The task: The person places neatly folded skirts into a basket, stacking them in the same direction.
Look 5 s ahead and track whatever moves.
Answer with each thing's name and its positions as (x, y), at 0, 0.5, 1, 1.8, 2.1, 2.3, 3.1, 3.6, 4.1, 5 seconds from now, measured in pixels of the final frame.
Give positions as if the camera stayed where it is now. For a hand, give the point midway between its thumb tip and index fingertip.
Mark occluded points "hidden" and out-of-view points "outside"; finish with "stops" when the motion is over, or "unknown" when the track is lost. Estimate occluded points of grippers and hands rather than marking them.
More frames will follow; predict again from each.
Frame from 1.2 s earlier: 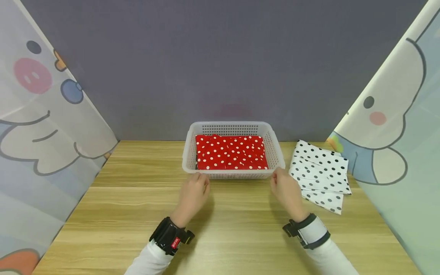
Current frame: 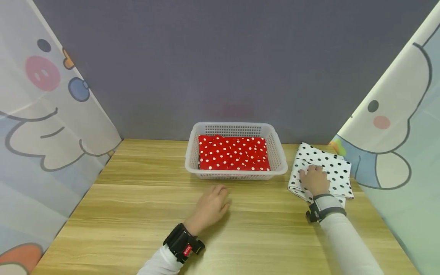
white skirt with black polka dots: (320, 176) (321, 177) (321, 178) (322, 179) (322, 181) (322, 182) (322, 195) (321, 203) (315, 214) (294, 220)
left hand: (228, 201) (236, 207) (238, 208) (238, 210) (238, 210) (239, 210) (256, 212) (272, 218) (286, 224) (263, 235)
right hand: (310, 172) (310, 173) (309, 177) (313, 186) (318, 188) (321, 188) (321, 197) (320, 208) (313, 220) (292, 223)

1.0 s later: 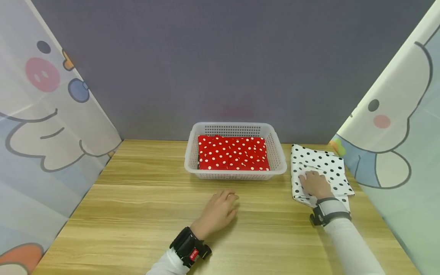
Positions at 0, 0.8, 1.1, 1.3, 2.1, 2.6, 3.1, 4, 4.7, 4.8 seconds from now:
white skirt with black polka dots: (320, 177) (321, 178) (321, 180) (321, 182) (321, 195) (320, 202) (314, 213) (293, 219) (266, 217) (263, 217)
left hand: (237, 207) (237, 210) (238, 210) (239, 210) (256, 211) (272, 217) (285, 224) (263, 234) (236, 229) (233, 228)
right hand: (309, 177) (312, 185) (317, 187) (320, 188) (320, 196) (319, 207) (312, 219) (292, 223) (301, 219) (298, 220)

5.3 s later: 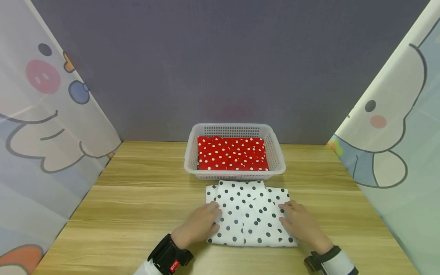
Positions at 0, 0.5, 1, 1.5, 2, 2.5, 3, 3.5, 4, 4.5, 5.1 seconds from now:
white skirt with black polka dots: (249, 214) (240, 212) (234, 211) (234, 211) (234, 212) (234, 212) (234, 211) (234, 211) (233, 214) (236, 213) (237, 207)
left hand: (219, 224) (209, 221) (203, 219) (203, 213) (198, 213) (196, 215) (197, 214) (197, 215) (196, 219) (195, 221) (196, 215)
right hand: (282, 216) (272, 216) (266, 216) (267, 215) (272, 213) (274, 218) (273, 220) (272, 219) (272, 218) (276, 220) (279, 216)

